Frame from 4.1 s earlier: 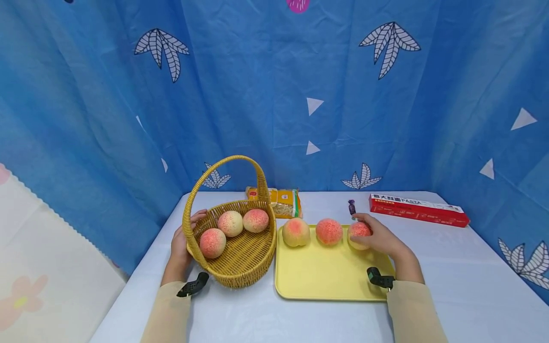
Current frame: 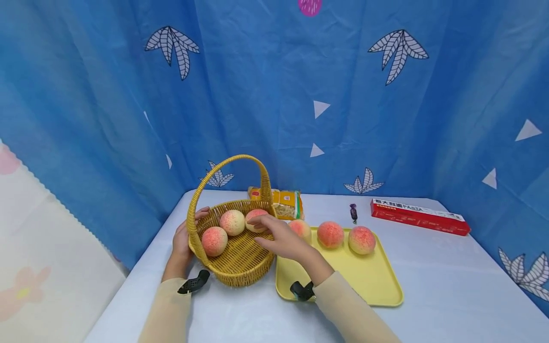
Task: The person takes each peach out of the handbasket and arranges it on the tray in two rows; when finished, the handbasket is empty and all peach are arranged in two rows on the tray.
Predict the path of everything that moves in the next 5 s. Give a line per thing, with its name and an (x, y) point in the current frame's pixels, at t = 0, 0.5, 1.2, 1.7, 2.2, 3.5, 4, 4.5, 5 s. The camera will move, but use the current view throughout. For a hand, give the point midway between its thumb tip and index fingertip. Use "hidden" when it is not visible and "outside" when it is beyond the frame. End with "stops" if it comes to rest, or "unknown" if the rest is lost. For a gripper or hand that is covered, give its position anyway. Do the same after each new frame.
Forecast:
pink and cream peach: (214, 241) (214, 241) (214, 241) (214, 242) (217, 242) (218, 248) (220, 249) (222, 249) (223, 242)
right hand: (249, 233) (226, 237) (217, 237) (212, 241) (213, 242) (214, 246) (215, 251) (215, 253) (215, 243)

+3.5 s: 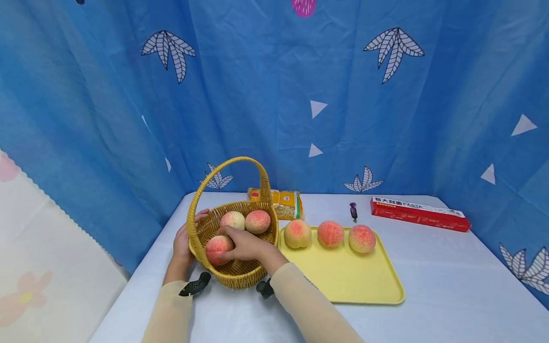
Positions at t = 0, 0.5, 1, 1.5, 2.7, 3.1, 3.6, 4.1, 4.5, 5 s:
pink and cream peach: (219, 250) (221, 252) (223, 251) (223, 244) (241, 240) (246, 245) (257, 243) (275, 246) (289, 247) (296, 255)
right hand: (214, 249) (215, 253) (216, 256) (215, 246) (231, 238) (236, 239) (250, 233) (270, 237) (283, 245) (290, 256)

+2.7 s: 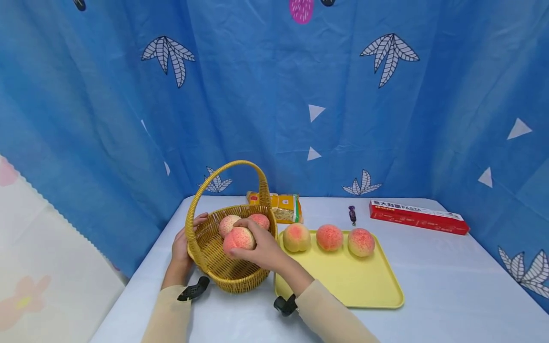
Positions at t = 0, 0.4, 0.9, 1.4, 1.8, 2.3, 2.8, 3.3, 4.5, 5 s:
pink and cream peach: (238, 242) (245, 246) (255, 244) (273, 247) (287, 248) (294, 257) (297, 263) (297, 265) stops
right hand: (229, 240) (234, 242) (248, 235) (268, 239) (281, 247) (288, 258) (290, 264) (290, 267) (292, 269) (294, 269)

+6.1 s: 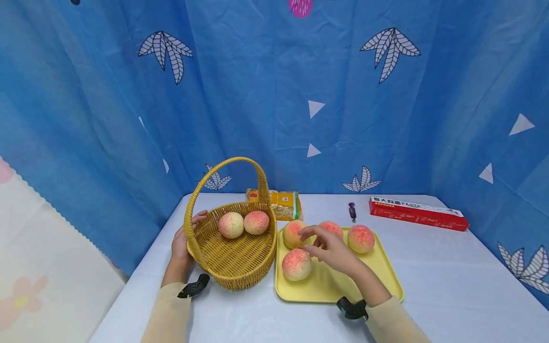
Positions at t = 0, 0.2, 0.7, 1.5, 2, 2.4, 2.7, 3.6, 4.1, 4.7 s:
right hand: (301, 244) (302, 240) (295, 232) (260, 216) (248, 215) (249, 213) (247, 217) (247, 226) (247, 230) (247, 232)

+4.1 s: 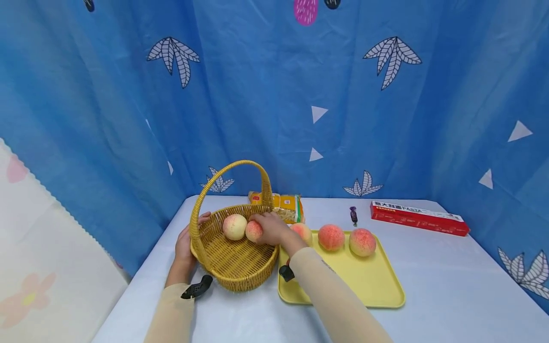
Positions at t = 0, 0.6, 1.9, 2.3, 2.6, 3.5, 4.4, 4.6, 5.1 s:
pink and cream peach: (256, 231) (256, 231) (251, 231) (257, 226) (266, 226) (311, 234) (340, 246) (341, 253) (340, 260)
right hand: (250, 231) (250, 233) (244, 232) (250, 227) (261, 226) (307, 232) (334, 243) (336, 247) (332, 256)

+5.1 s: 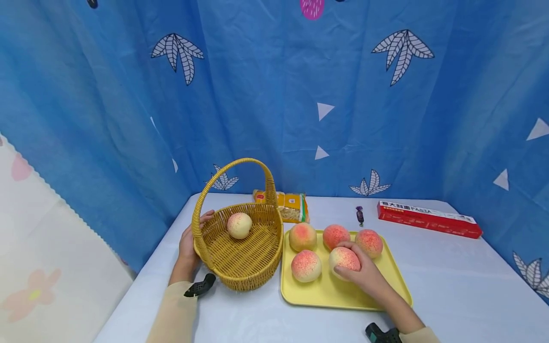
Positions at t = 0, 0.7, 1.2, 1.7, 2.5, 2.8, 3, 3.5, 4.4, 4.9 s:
right hand: (337, 257) (336, 260) (338, 262) (336, 263) (337, 261) (339, 259) (340, 255) (344, 248) (324, 232) (303, 227)

